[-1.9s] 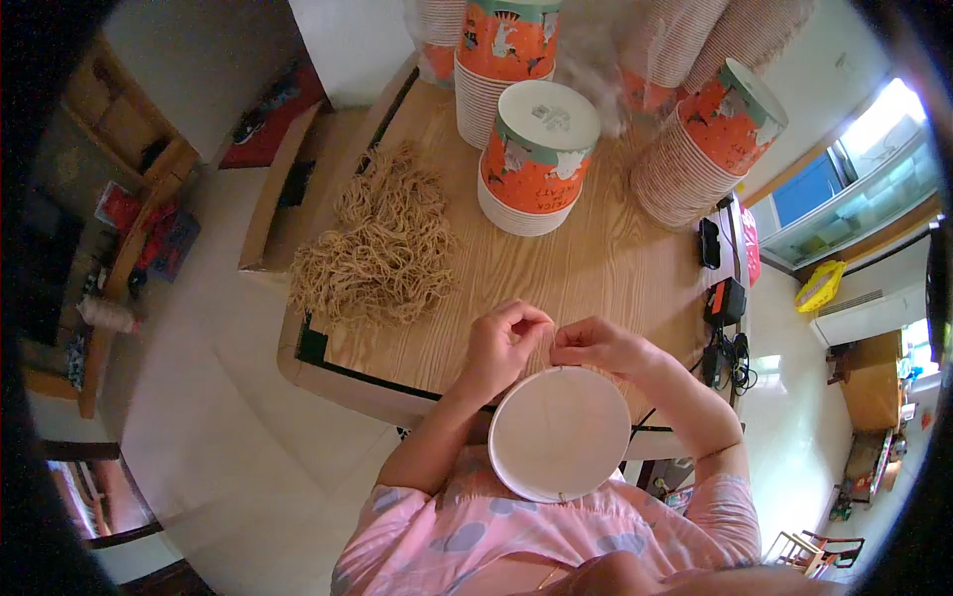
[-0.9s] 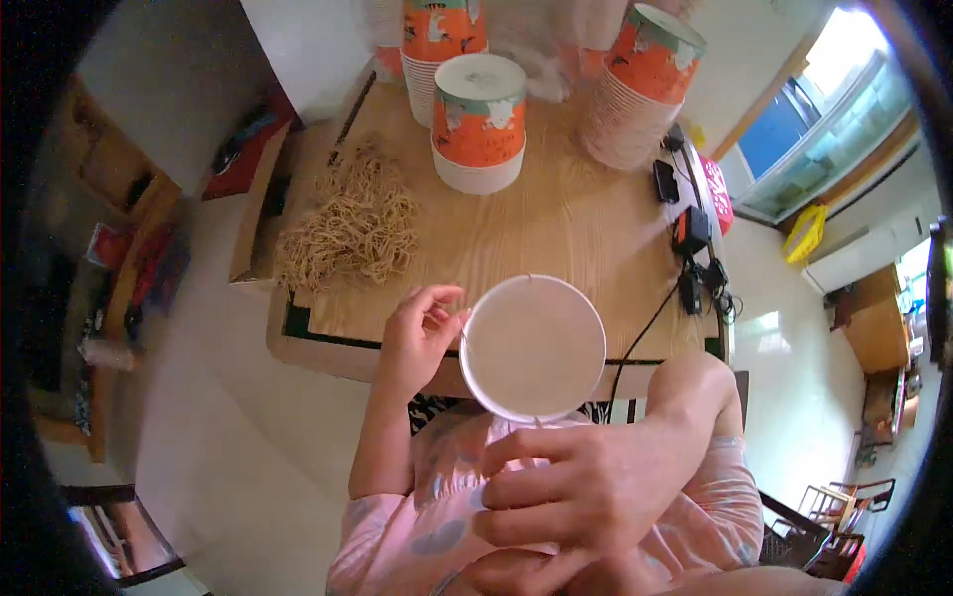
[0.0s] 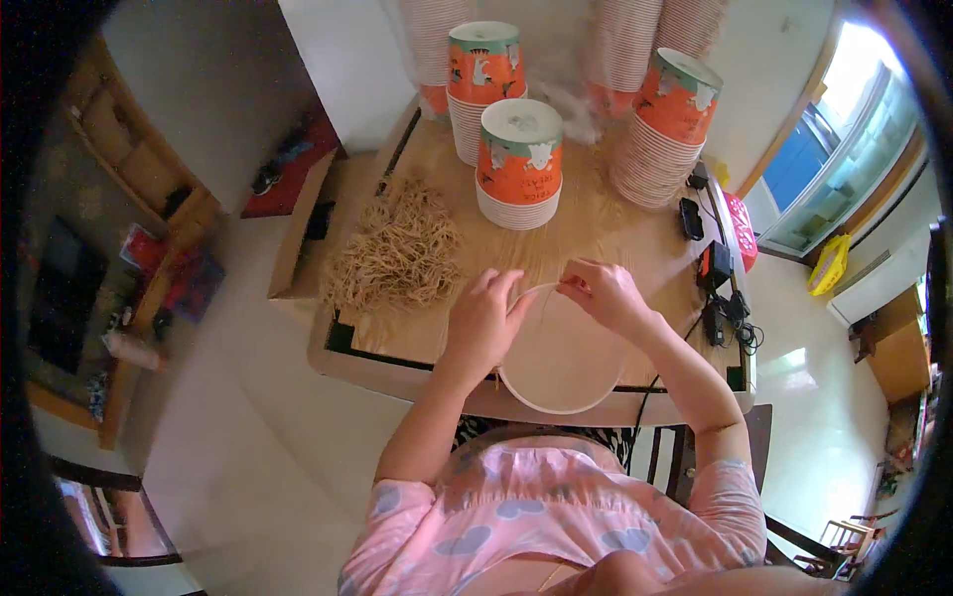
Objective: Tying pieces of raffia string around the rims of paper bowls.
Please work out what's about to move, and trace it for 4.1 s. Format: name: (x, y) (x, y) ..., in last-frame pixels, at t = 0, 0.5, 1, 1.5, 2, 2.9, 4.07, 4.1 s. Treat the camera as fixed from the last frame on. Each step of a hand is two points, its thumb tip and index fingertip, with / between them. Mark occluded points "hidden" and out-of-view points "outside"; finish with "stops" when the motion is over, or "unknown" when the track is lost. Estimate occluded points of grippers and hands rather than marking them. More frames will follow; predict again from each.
orange printed paper bowl: (561, 349) (550, 349) (597, 291) (728, 55) (696, 60) (682, 91) stops
left hand: (530, 299)/(516, 275) (496, 346)/(481, 300) (518, 346)/(516, 305) (610, 537)/(669, 516) (536, 292)/(535, 270) (550, 304)/(534, 280) stops
right hand: (565, 290)/(570, 283) (561, 309)/(560, 314) (653, 257)/(637, 213) (777, 69)/(770, 44) (740, 68)/(734, 45) (724, 93)/(719, 71) (711, 131)/(716, 77) (711, 132)/(716, 77)

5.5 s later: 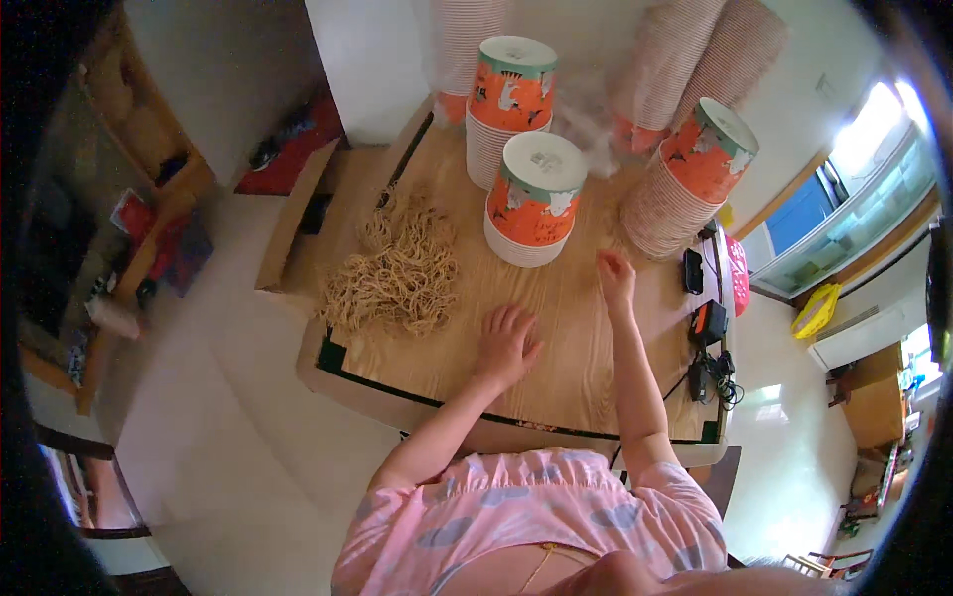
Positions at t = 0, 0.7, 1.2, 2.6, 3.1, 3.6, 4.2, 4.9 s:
orange printed paper bowl: (536, 189) (531, 193) (539, 192) (546, 366) (551, 330) (553, 306) (555, 310) (564, 316)
left hand: (536, 340)/(530, 316) (477, 215)/(474, 219) (483, 222)/(485, 227) (467, 354)/(478, 338) (436, 329)/(461, 324) (472, 352)/(463, 299) (496, 403)/(470, 344) (453, 492)/(461, 485)
right hand: (603, 259)/(601, 251) (571, 224)/(568, 227) (575, 222)/(570, 229) (586, 358)/(595, 353) (604, 378)/(604, 375) (590, 362)/(587, 358) (608, 335)/(618, 316) (618, 344)/(617, 337)

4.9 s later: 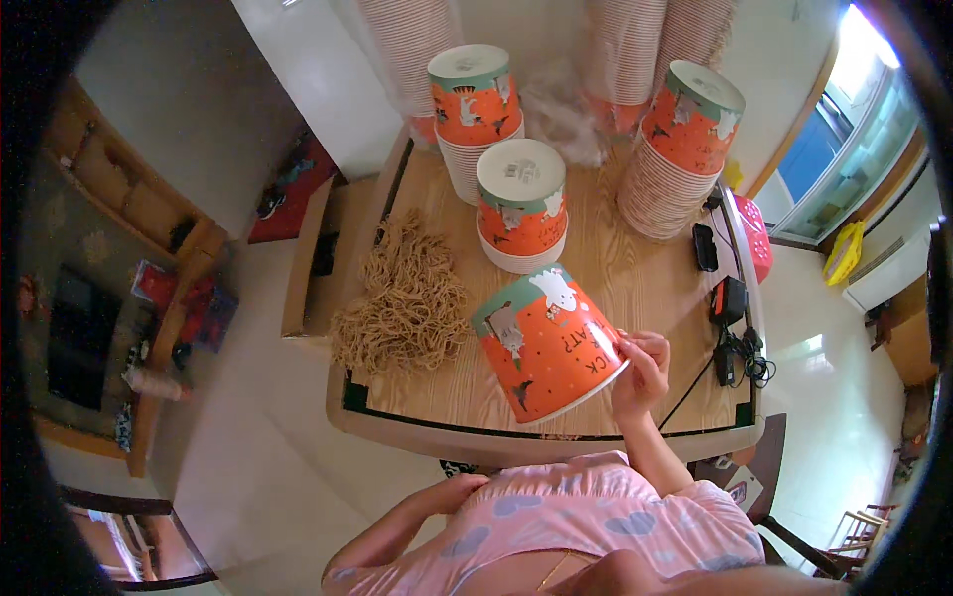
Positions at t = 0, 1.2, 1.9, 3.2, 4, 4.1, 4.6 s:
orange printed paper bowl: (548, 341) (565, 335) (545, 355) (551, 358) (507, 268) (502, 294) (518, 332)
left hand: (488, 507)/(497, 498) (498, 434)/(485, 424) (521, 398)/(526, 381) (522, 384)/(524, 359) (465, 336)/(443, 310) (445, 338)/(428, 314) (502, 380)/(507, 363)
right hand: (623, 349)/(619, 343) (622, 334)/(624, 323) (598, 391)/(578, 382) (595, 386)/(578, 372) (574, 334)/(594, 295) (561, 347)/(596, 298) (562, 383)/(566, 333)

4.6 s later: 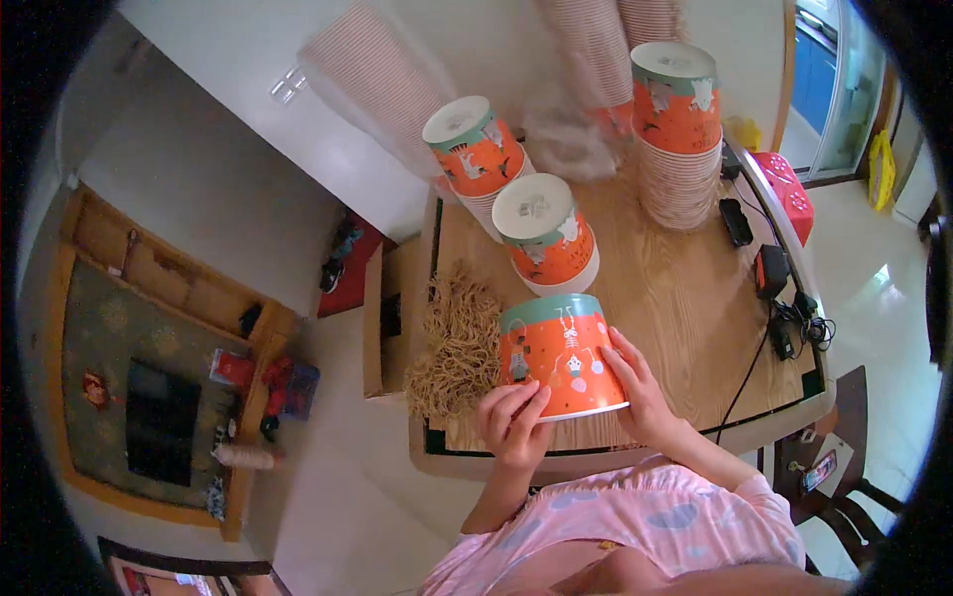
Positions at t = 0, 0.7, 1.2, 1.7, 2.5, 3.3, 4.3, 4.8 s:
orange printed paper bowl: (560, 358) (567, 365) (564, 373) (599, 386) (612, 372) (612, 373) (612, 373) (656, 331)
left hand: (545, 406)/(545, 390) (550, 414)/(543, 400) (549, 408)/(536, 394) (578, 411)/(570, 396) (510, 404)/(505, 398) (518, 325)/(517, 324) (183, 284)/(190, 280) (554, 353)/(546, 333)
right hand: (610, 396)/(600, 350) (620, 393)/(615, 353) (615, 412)/(608, 361) (623, 423)/(596, 404) (651, 330)/(640, 307) (688, 343)/(682, 331) (679, 349)/(675, 339) (723, 323)/(718, 302)

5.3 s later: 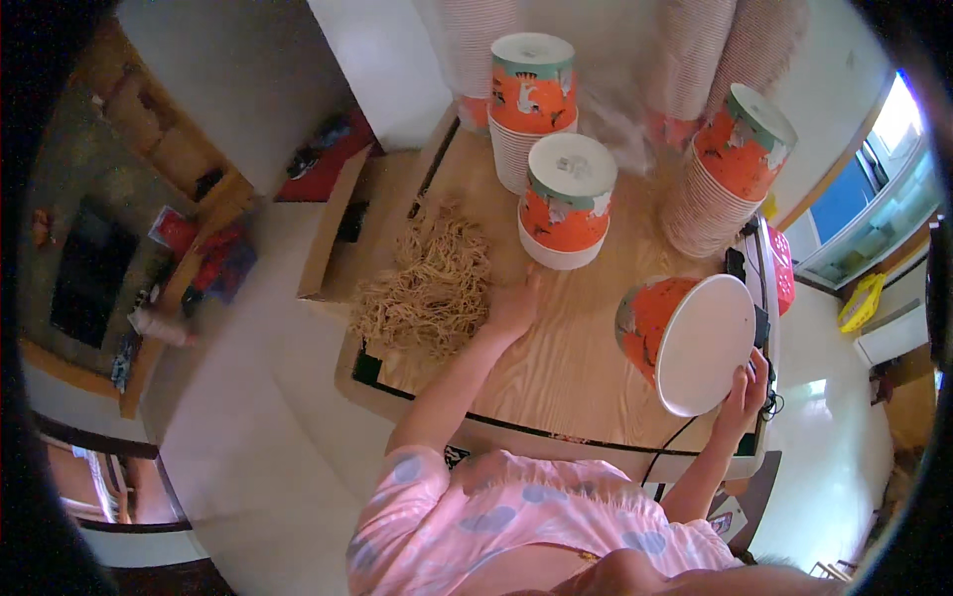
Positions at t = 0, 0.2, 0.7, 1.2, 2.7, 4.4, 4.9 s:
orange printed paper bowl: (688, 340) (693, 335) (665, 339) (660, 341) (564, 373) (555, 377) (555, 375)
piece of raffia string: hidden hidden (478, 387) (480, 387) (501, 367) (514, 354) (521, 356)
left hand: (532, 296)/(528, 275) (543, 361)/(551, 338) (539, 451)/(535, 448) (542, 440)/(547, 431) (525, 367)/(525, 361) (598, 371)/(595, 367) (603, 371)/(601, 363)
right hand: (741, 368)/(746, 351) (747, 366)/(754, 348) (726, 362)/(732, 343) (718, 361)/(725, 342) (613, 409)/(608, 401) (620, 378)/(619, 368) (619, 374)/(619, 370)

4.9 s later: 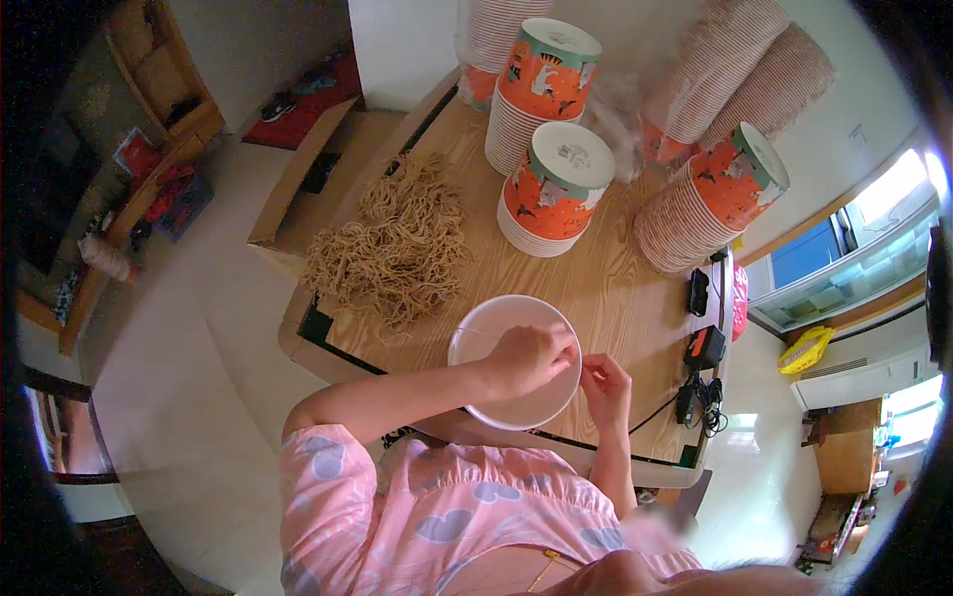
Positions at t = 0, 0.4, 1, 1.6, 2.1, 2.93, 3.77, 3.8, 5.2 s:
orange printed paper bowl: (515, 362) (519, 383) (562, 411) stops
piece of raffia string: (484, 337) (578, 336) (570, 338) (554, 340) stops
left hand: (568, 364)/(567, 356) (561, 344)/(561, 335) (570, 342)/(570, 340) (558, 333)/(555, 331) (540, 340)/(531, 339) (542, 337)/(541, 333) (543, 339)/(546, 336) (543, 341)/(547, 337) (540, 337)/(539, 334)
right hand: (579, 371)/(579, 366) (589, 342)/(589, 338) (580, 328)/(578, 318) (567, 316)/(577, 322) (566, 334)/(567, 332) (562, 333)/(564, 331) (560, 347)/(555, 330) stops

